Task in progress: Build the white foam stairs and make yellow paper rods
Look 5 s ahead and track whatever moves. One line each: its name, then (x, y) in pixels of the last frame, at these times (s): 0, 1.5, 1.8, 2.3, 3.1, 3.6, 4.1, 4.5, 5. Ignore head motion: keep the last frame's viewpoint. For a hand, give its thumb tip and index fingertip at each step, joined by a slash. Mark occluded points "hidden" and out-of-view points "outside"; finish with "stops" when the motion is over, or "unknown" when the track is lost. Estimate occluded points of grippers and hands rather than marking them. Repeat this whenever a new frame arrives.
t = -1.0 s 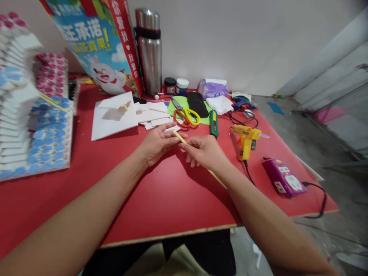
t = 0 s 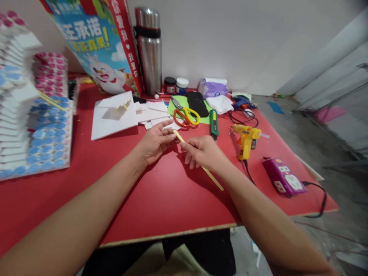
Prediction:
left hand: (178, 137)/(175, 122) (177, 135)/(173, 123) (177, 135)/(172, 122) (177, 136)/(173, 120) (178, 139)/(174, 123) (177, 133)/(174, 123) (182, 137)/(177, 125) (171, 122)/(177, 128) (168, 123)/(175, 132)
right hand: (180, 143)/(183, 156) (180, 143)/(186, 157) (181, 143)/(185, 157) (180, 145)/(184, 158) (180, 146)/(187, 155) (180, 144)/(187, 153) (180, 146)/(187, 155) (181, 143)/(189, 152) (181, 142)/(187, 150)

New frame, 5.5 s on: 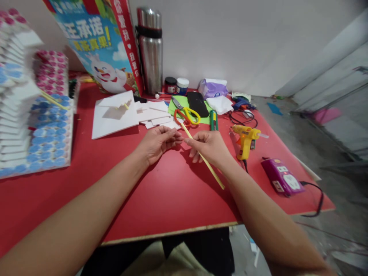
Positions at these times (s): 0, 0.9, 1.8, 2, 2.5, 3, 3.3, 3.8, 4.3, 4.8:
left hand: (178, 128)/(174, 133) (173, 119)/(164, 132) (181, 132)/(177, 136) (180, 135)/(179, 136) (181, 130)/(179, 136) (181, 133)/(180, 136) (181, 137)/(182, 134) (178, 132)/(176, 133) (179, 125)/(169, 138) (173, 130)/(178, 135)
right hand: (182, 139)/(190, 148) (182, 139)/(190, 148) (178, 144)/(186, 153) (178, 143)/(187, 154) (176, 143)/(186, 156) (176, 142)/(185, 155) (178, 141)/(185, 151) (182, 140)/(186, 149) (182, 140)/(186, 150) (182, 142)/(188, 153)

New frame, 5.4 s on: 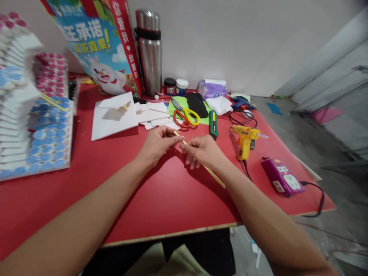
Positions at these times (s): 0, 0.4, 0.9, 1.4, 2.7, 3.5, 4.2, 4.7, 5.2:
yellow paper rod: (200, 159) (200, 161) (198, 162) (198, 165) (208, 150) (202, 149) (183, 156) (182, 149) (181, 150)
left hand: (187, 137)/(179, 134) (180, 133)/(177, 138) (176, 130)/(178, 137) (178, 129)/(177, 139) (171, 119)/(167, 128) (185, 137)/(183, 139) (175, 125)/(169, 133) (185, 134)/(182, 137) (182, 132)/(179, 135)
right hand: (178, 146)/(184, 156) (178, 146)/(184, 156) (177, 146)/(181, 155) (173, 146)/(182, 158) (197, 122)/(195, 134) (189, 130)/(189, 140) (176, 154)/(178, 162) (176, 154)/(179, 156) (177, 154)/(177, 163)

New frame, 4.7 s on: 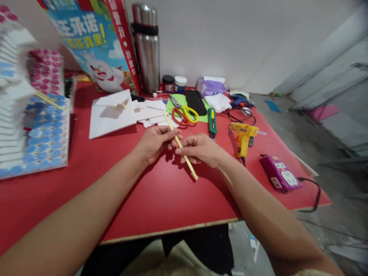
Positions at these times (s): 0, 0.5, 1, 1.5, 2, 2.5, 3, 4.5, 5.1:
yellow paper rod: (181, 146) (180, 147) (174, 137) (157, 125) (109, 115) (112, 115) (124, 120) (140, 129) (146, 132)
left hand: (183, 132)/(180, 135) (180, 129)/(177, 133) (178, 126)/(170, 129) (162, 108)/(160, 117) (109, 89)/(115, 98) (111, 92)/(117, 101) (126, 99)/(130, 107) (149, 109)/(149, 118) (155, 117)/(155, 125)
right hand: (174, 151)/(178, 154) (176, 151)/(176, 160) (172, 148)/(170, 156) (170, 142)/(164, 145) (132, 171)/(146, 143) (113, 159)/(126, 131) (159, 166)/(176, 141) (253, 232)/(255, 213) (171, 168)/(192, 145)

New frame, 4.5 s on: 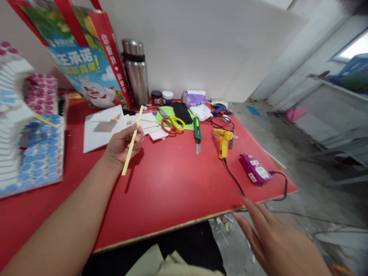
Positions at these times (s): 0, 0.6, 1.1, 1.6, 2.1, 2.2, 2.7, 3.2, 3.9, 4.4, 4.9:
yellow paper rod: (133, 140) (138, 143) (141, 144) (141, 144) (144, 138) (141, 136) (88, 123) (77, 133) (148, 161) (145, 175) (138, 222)
white foam stair model: (105, 127) (105, 127) (105, 127) (105, 127) (105, 127) (105, 127) (113, 122) (148, 122) (175, 169) (163, 166) (162, 167)
left hand: (140, 123)/(141, 130) (146, 130)/(146, 136) (148, 131)/(148, 137) (149, 132)/(148, 139) (152, 126)/(146, 132) (148, 122)/(143, 129) (72, 98)/(91, 114) (83, 106)/(97, 126) (161, 145)/(162, 152) (164, 152)/(162, 147) (163, 192)/(160, 191)
right hand: (235, 221)/(237, 205) (163, 173)/(181, 151) (244, 231)/(243, 208) (169, 175)/(185, 154) unknown

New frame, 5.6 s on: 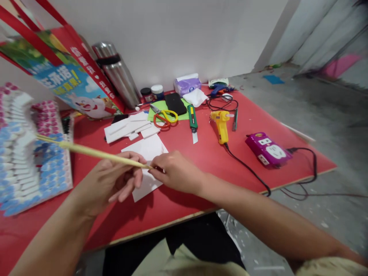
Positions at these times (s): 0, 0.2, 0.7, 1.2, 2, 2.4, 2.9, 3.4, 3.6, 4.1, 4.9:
yellow paper rod: (109, 156) (116, 147) (129, 138) (130, 139) (125, 139) (113, 136) (98, 151) (115, 155) (123, 160) (132, 146) (121, 145)
left hand: (143, 162)/(143, 166) (148, 166)/(146, 159) (148, 156)/(149, 154) (150, 160)/(150, 157) (150, 163)/(150, 159) (150, 161)/(147, 155) (150, 159)/(145, 155) (149, 165)/(150, 172) (146, 169)/(148, 162) (149, 146)/(155, 149) (137, 140)/(141, 143)
right hand: (150, 169)/(153, 174) (148, 168)/(151, 172) (168, 149)/(164, 150) (166, 153)/(162, 154) (166, 151)/(162, 152) (163, 151)/(160, 153) (152, 161)/(155, 157) (153, 158)/(156, 156) (157, 159)/(159, 157) (157, 146)/(158, 143) (164, 123)/(163, 116)

